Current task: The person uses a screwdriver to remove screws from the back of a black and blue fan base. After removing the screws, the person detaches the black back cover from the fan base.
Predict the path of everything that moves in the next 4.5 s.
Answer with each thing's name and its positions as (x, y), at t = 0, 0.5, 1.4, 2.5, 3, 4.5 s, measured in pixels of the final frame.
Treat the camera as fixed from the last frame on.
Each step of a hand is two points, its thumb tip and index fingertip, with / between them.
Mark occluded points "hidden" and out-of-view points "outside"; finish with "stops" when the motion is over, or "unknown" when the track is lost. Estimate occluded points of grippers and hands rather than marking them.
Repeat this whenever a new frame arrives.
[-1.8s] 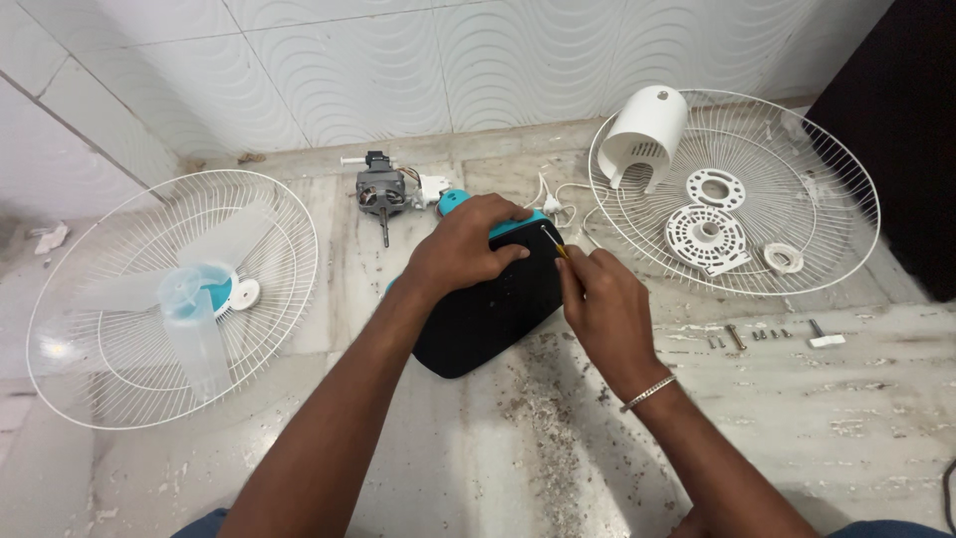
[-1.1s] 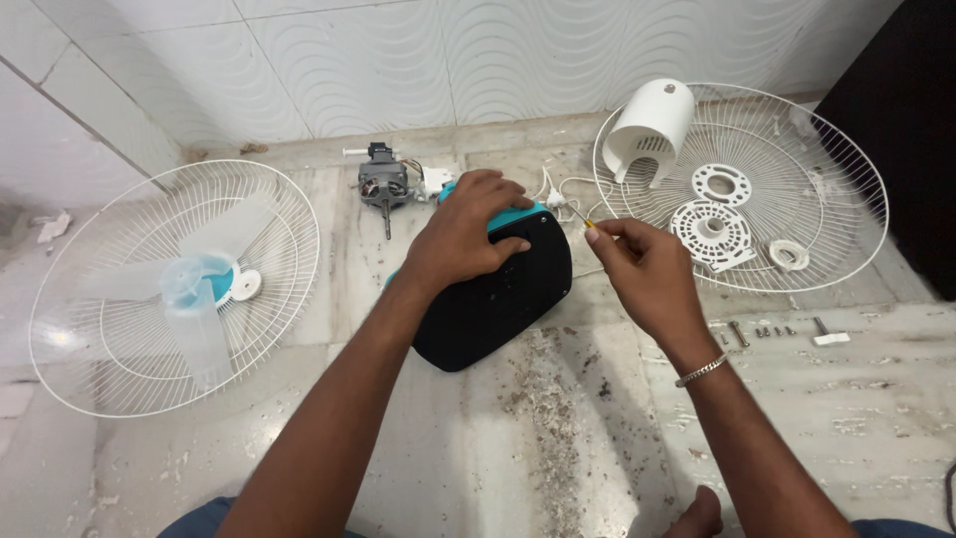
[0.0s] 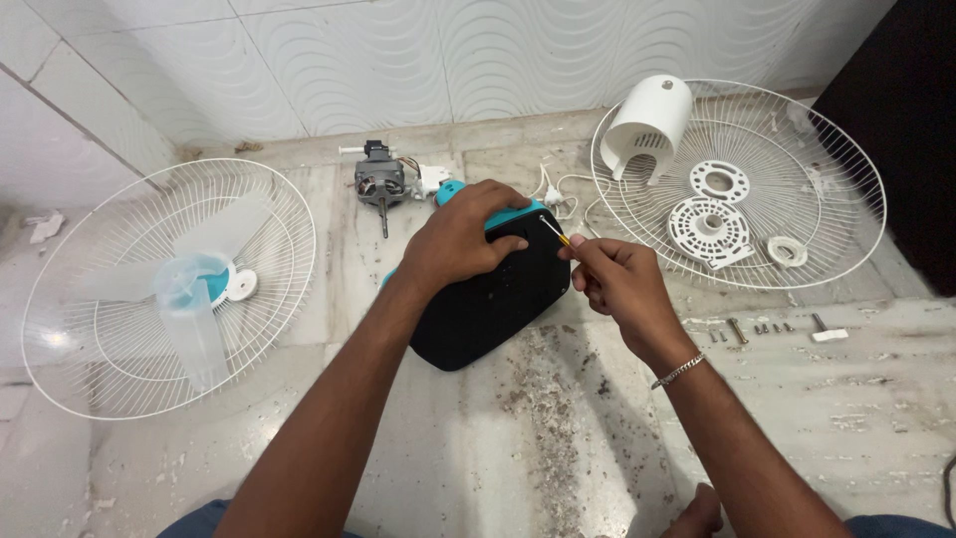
right hand: (575, 240)/(562, 263) (560, 247)/(568, 243) (578, 237)/(563, 263) (565, 247)/(570, 241) (575, 245)/(570, 258) (581, 234)/(580, 244)

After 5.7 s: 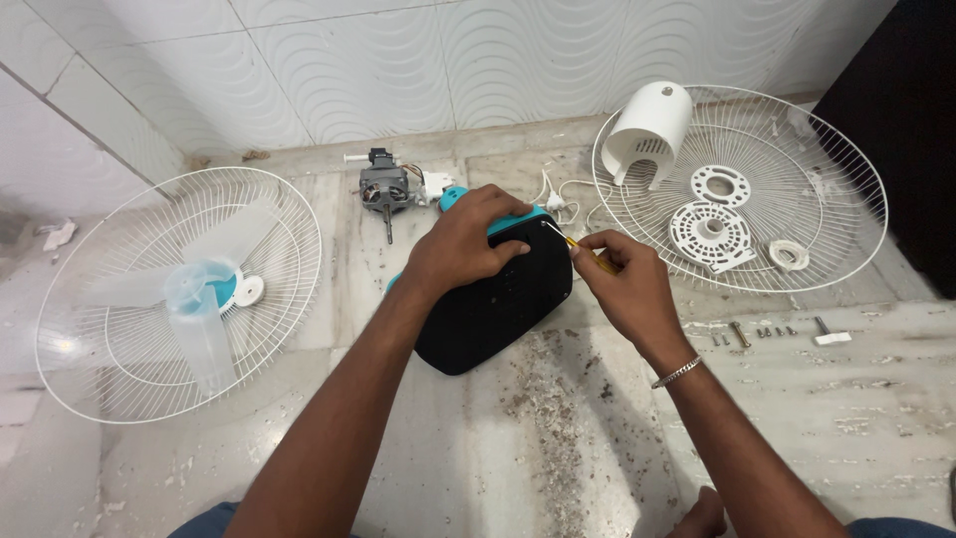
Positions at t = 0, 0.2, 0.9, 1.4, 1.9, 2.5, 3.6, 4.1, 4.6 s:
right hand: (575, 252)/(581, 253) (571, 254)/(577, 255) (567, 252)/(572, 243) (578, 258)/(573, 234) (585, 243)/(590, 231) (578, 251)/(581, 244) stops

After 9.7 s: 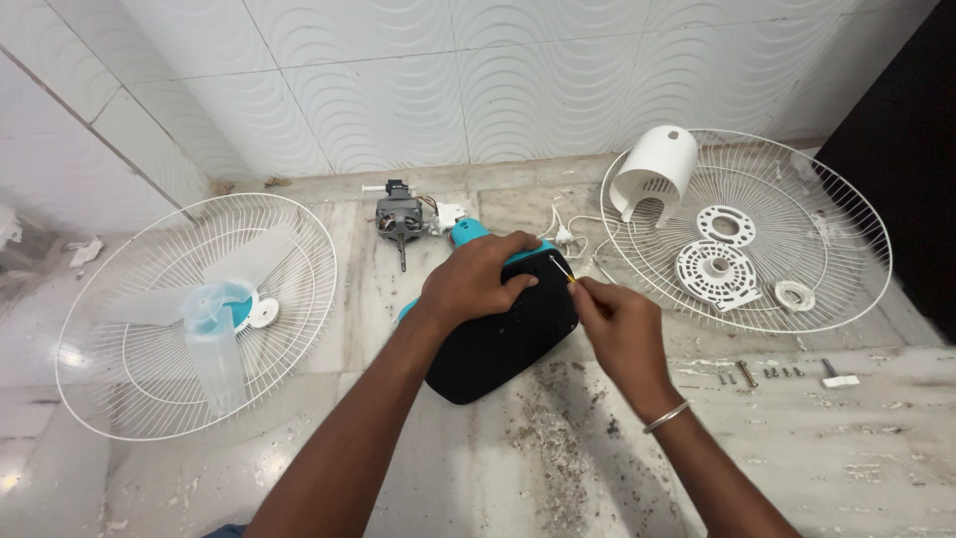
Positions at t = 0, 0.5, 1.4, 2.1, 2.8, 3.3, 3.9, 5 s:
yellow-handled screwdriver: (574, 281) (601, 266) (580, 285) (572, 286) (585, 281) (575, 283) (574, 286) (586, 275)
right hand: (573, 289)/(577, 280) (598, 277)/(605, 273) (576, 291)/(582, 291) (579, 294)/(565, 289) (589, 287)/(590, 281) (584, 289)/(578, 292) (584, 292)/(574, 299) (601, 291)/(592, 270)

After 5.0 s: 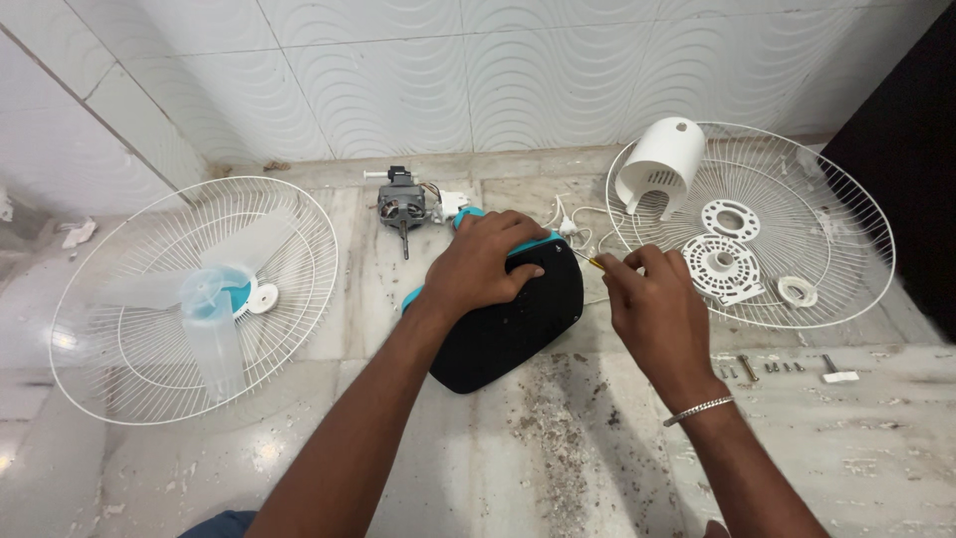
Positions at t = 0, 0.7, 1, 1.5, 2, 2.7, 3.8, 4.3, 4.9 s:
yellow-handled screwdriver: (597, 265) (655, 352) (610, 366) stops
small silver screw: (559, 248) (559, 248) (559, 248) (559, 248) (553, 250) (609, 278) hidden hidden hidden
right hand: (607, 282)/(599, 260) (638, 350)/(652, 337) (635, 330)/(651, 318) (574, 273)/(584, 268) (559, 248)/(560, 254) (617, 289)/(620, 278) (722, 382)/(725, 370) stops

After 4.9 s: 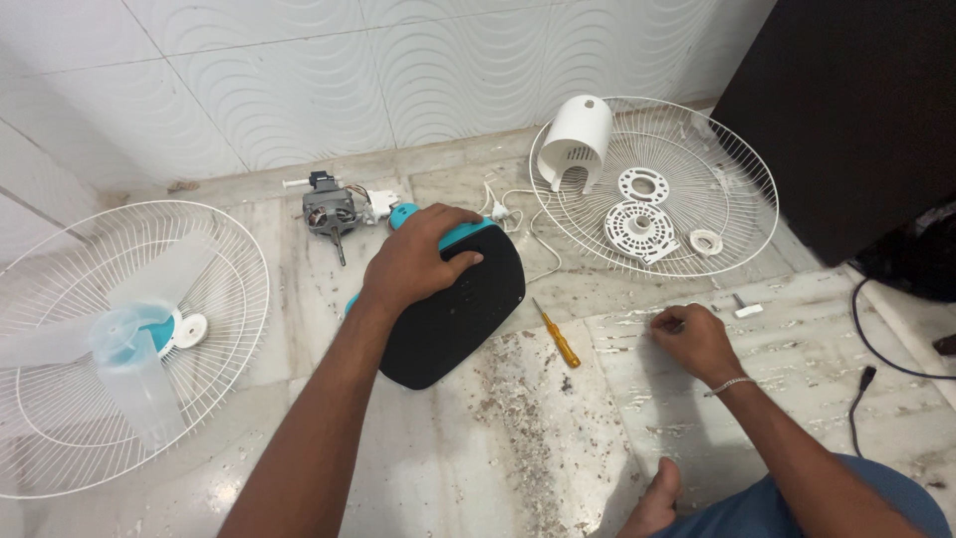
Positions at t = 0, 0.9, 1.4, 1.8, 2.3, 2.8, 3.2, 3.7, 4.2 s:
black and blue fan base: (445, 303) (449, 305) (453, 305) (450, 309) (439, 304) (452, 294) (465, 297) (465, 298) (460, 303)
yellow-handled screwdriver: (557, 336) (557, 336) (557, 336) (557, 336) (555, 338) (582, 290) (539, 283) (532, 296) (579, 247)
left hand: (479, 261)/(478, 221) (443, 291)/(426, 222) (426, 302)/(395, 237) (515, 266)/(488, 193) (478, 267)/(455, 211) (429, 256)/(393, 226) (427, 273)/(386, 250) (488, 245)/(465, 173) (474, 260)/(463, 208)
right hand: (652, 332)/(656, 324) (597, 328)/(604, 322) (565, 296)/(570, 294) (572, 282)/(576, 277) (543, 332)/(556, 306) (574, 292)/(582, 278) (540, 294)/(536, 273) (532, 309)/(524, 267) (568, 258)/(563, 234)

